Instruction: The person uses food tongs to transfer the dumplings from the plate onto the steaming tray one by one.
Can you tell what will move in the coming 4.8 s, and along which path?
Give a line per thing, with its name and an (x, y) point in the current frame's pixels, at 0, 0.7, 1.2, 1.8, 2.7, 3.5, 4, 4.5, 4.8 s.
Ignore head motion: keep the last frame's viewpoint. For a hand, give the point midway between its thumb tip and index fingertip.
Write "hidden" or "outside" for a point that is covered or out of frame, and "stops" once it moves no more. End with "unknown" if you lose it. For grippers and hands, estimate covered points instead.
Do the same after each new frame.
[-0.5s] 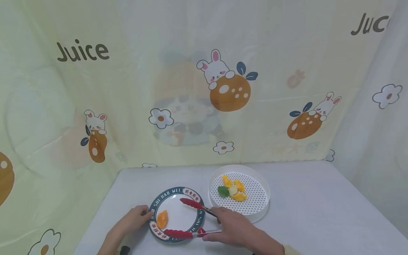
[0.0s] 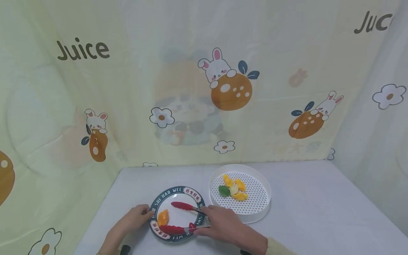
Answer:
red-tipped metal food tongs: (189, 219) (186, 218) (186, 218) (191, 216) (210, 205) (232, 197) (245, 190) (248, 192) (248, 192)
orange dumpling: (163, 217) (164, 216) (164, 216) (168, 212) (187, 198) (210, 188) (225, 181) (230, 186) (230, 186)
right hand: (203, 220) (201, 219) (201, 219) (207, 219) (227, 210) (249, 203) (260, 195) (265, 196) (265, 196)

